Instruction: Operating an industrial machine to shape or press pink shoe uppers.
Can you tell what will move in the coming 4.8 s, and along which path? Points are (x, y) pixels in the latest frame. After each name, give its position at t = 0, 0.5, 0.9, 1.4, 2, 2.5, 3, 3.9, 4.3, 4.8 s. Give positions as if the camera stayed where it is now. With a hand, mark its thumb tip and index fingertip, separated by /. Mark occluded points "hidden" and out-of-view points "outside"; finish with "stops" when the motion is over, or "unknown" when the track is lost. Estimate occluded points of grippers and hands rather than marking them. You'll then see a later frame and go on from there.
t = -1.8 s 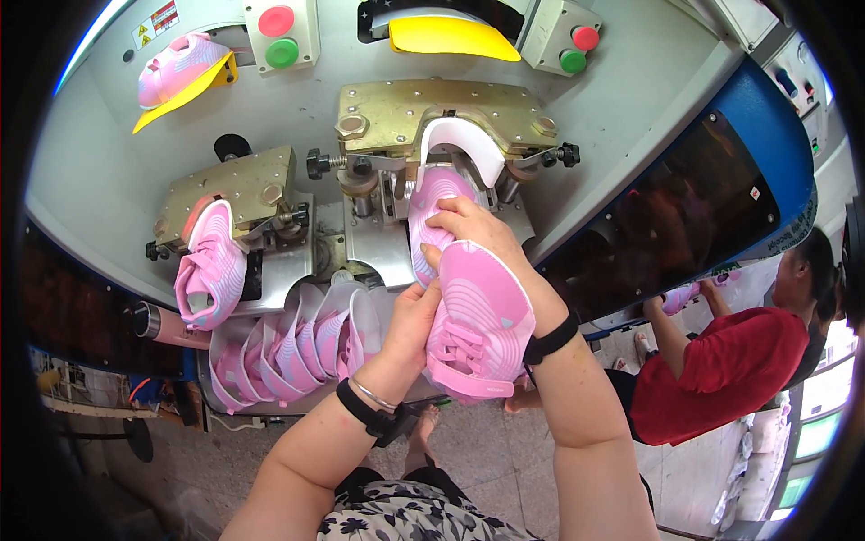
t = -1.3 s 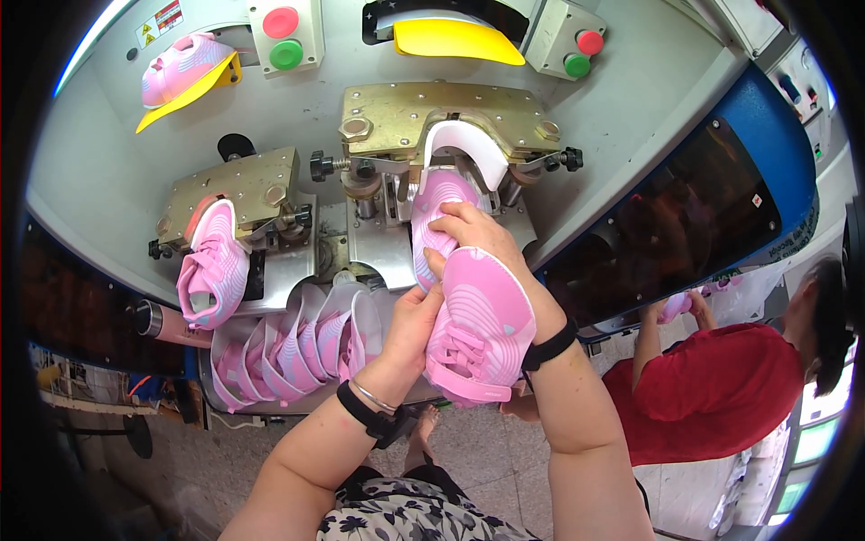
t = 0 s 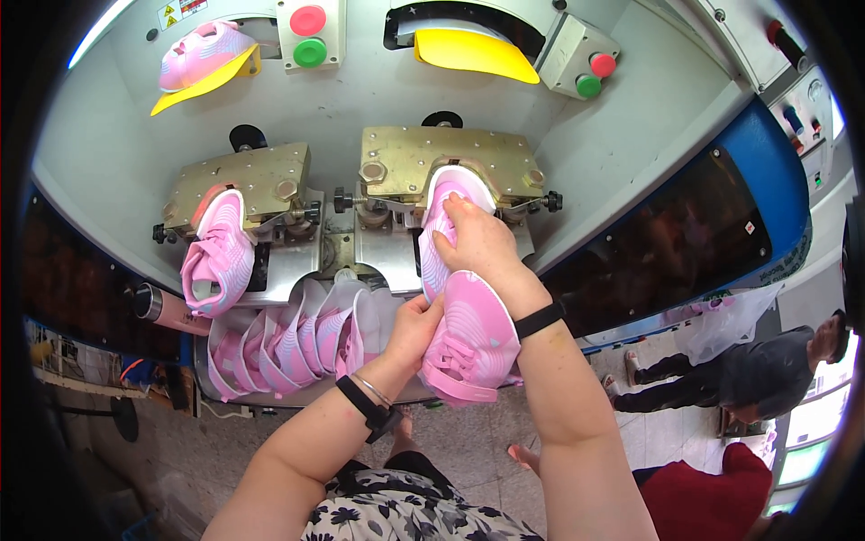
pink shoe upper: (446, 223) (441, 234) (445, 201) (461, 246) stops
pink shoe upper: (469, 338) (469, 336) (418, 323) (354, 251) (555, 103) (488, 30) stops
left hand: (444, 293)/(455, 298) (445, 292)/(455, 299) (363, 264)/(407, 295) (308, 222)/(355, 219) (249, 309)/(267, 326) (205, 345)/(219, 346) (202, 350)/(217, 359) (337, 360)/(348, 353) (304, 359)/(322, 335) (364, 422)/(350, 424)
right hand: (440, 233)/(452, 203) (442, 233)/(452, 200) (436, 234)/(448, 201) (378, 379)/(382, 367) (552, 190)/(593, 175) (496, 28)/(515, 20) (533, 97)/(534, 94) (473, 438)/(477, 437) (407, 441)/(417, 437) (397, 481)/(409, 479)

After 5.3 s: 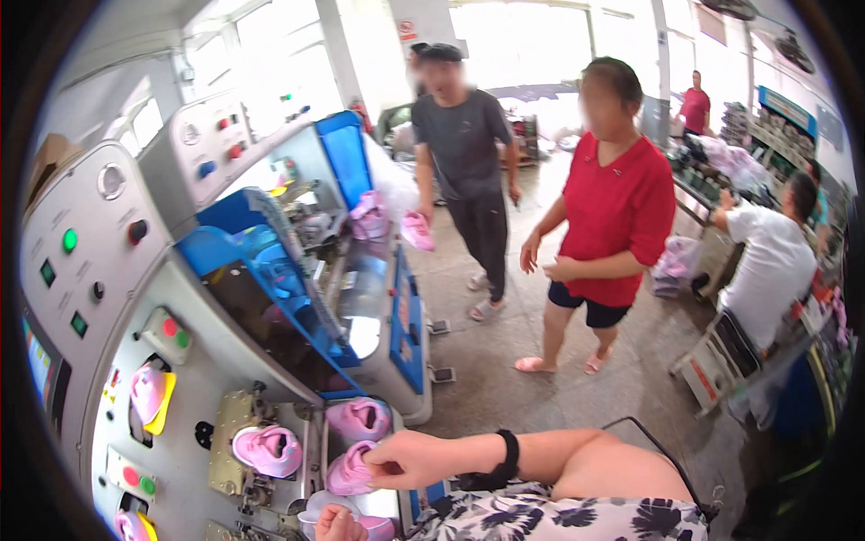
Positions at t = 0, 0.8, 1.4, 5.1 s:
left hand: (343, 513)/(340, 516) outside outside unknown
right hand: (374, 487)/(390, 475) (332, 506)/(346, 494) (334, 507)/(325, 499) (336, 415)/(336, 419)

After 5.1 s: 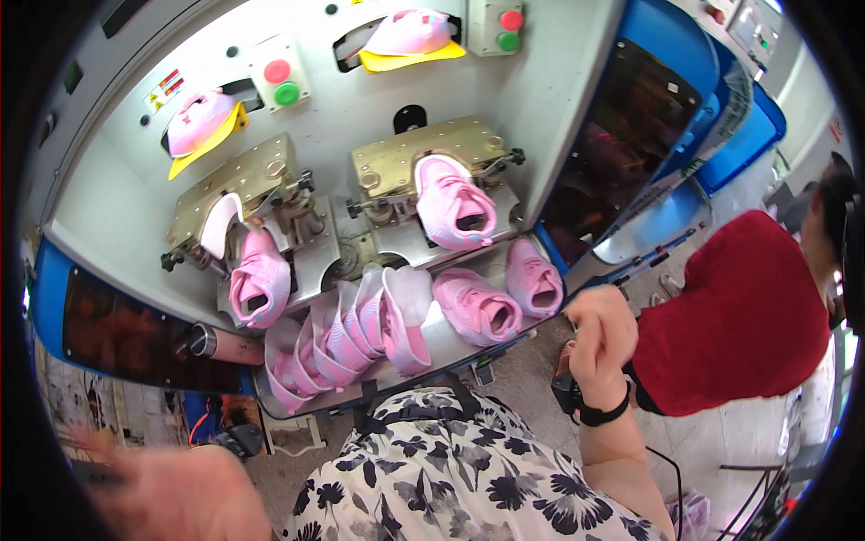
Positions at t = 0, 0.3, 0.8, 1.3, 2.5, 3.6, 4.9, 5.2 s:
pink shoe upper: (259, 279) (259, 279) (259, 279) (259, 279) (393, 344) (477, 307) stops
right hand: (583, 311)/(580, 317) (564, 275)/(564, 281) (508, 342)/(514, 324) (404, 340)/(410, 336) (430, 362)/(443, 338) (502, 348)/(511, 327) (450, 248)/(460, 238) (585, 131)/(669, 74)

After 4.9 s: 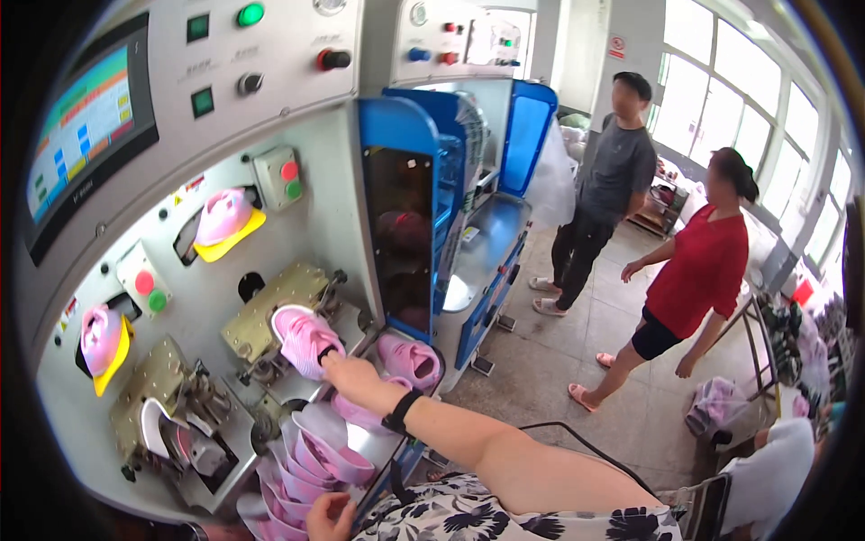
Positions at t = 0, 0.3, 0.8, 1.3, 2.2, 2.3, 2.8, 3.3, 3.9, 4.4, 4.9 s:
pink shoe upper: (307, 341) (307, 341) (307, 341) (307, 341) (310, 342) (311, 341) (309, 310) (270, 450) (378, 407) (399, 418) (398, 420)
left hand: (353, 505)/(348, 497) (346, 488)/(341, 478) (346, 485)/(340, 472) (339, 496)/(337, 487) (329, 487)/(331, 479) (329, 488)/(330, 480) (321, 495)/(322, 487) (242, 483)/(250, 469) (303, 419)/(320, 411) (333, 418)/(355, 409) (368, 423)/(372, 401)
right hand: (329, 373)/(332, 362) (345, 251)/(381, 175) (383, 353)/(377, 347) (332, 372)/(330, 347) (341, 363)/(332, 342) (344, 368)/(334, 348) (313, 315)/(322, 314) (345, 494)/(335, 472) (442, 437)/(436, 427) (449, 444)/(441, 428) (444, 455)/(426, 440)

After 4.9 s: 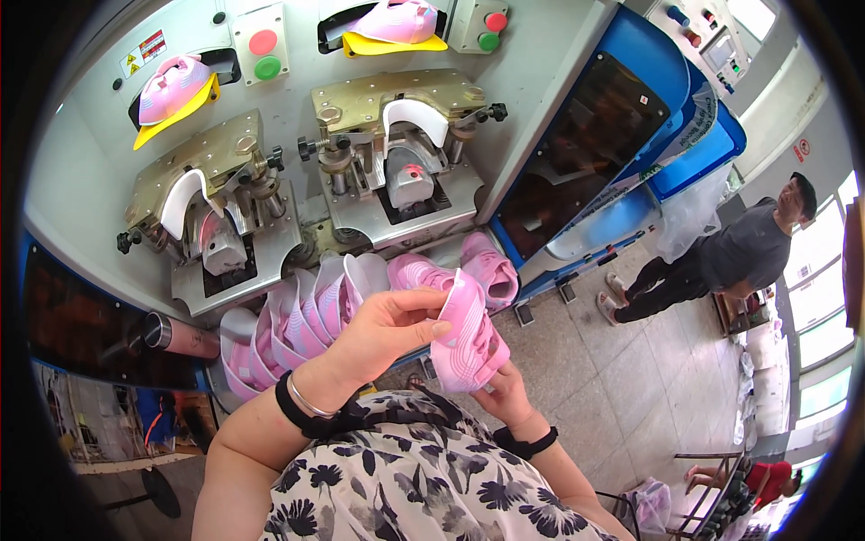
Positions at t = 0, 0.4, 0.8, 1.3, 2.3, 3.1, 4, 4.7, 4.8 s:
pink shoe upper: (466, 334) (458, 327) (448, 345) (439, 360) (439, 329) (448, 383) (444, 419) (442, 403) (435, 401)
left hand: (443, 324)/(461, 301) (428, 295)/(437, 296) (445, 342)/(448, 342) (430, 363)/(434, 362) (433, 366)/(428, 352) (458, 358)/(449, 356) (449, 400)/(437, 391) (425, 375)/(432, 372) (416, 371)/(423, 372)
right hand: (466, 388)/(463, 363) (466, 384)/(466, 365) (485, 373)/(492, 340) (461, 383)/(466, 371) (457, 356)/(464, 354) (472, 375)/(481, 372) (439, 409)/(463, 404) (449, 379)/(472, 376) (440, 378)/(467, 375)

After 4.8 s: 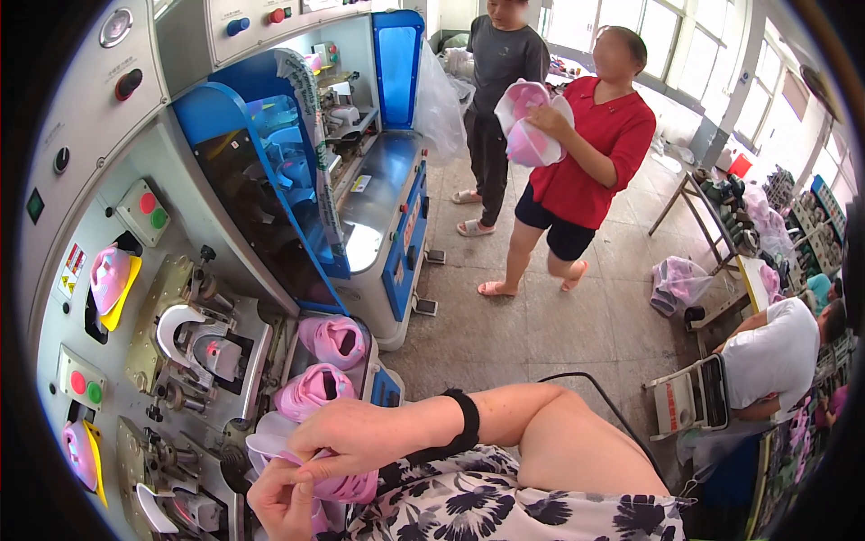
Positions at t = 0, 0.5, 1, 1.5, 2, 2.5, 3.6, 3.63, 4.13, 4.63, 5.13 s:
pink shoe upper: (341, 483) (325, 478) (314, 457) (321, 465) (312, 456) (314, 466) (321, 490) (319, 489) (295, 443) (315, 442) (324, 429)
left hand: (304, 480)/(308, 477) (294, 465)/(304, 465) (303, 457)/(300, 447) (320, 461)/(306, 440) (270, 455)/(281, 439) (286, 462)/(295, 453) (294, 485)/(273, 479) (297, 484)/(270, 478) (302, 475)/(261, 450) (308, 491)/(261, 452) (302, 486)/(259, 449)
right hand: (307, 476)/(331, 452) (300, 448)/(309, 446) (298, 389)/(307, 410) (308, 455)/(293, 436) (295, 420)/(286, 410) (291, 442)/(290, 437) (308, 460)/(264, 458) (308, 453)/(264, 451) (300, 395)/(290, 379) (314, 399)/(300, 375) (339, 375)/(333, 353)

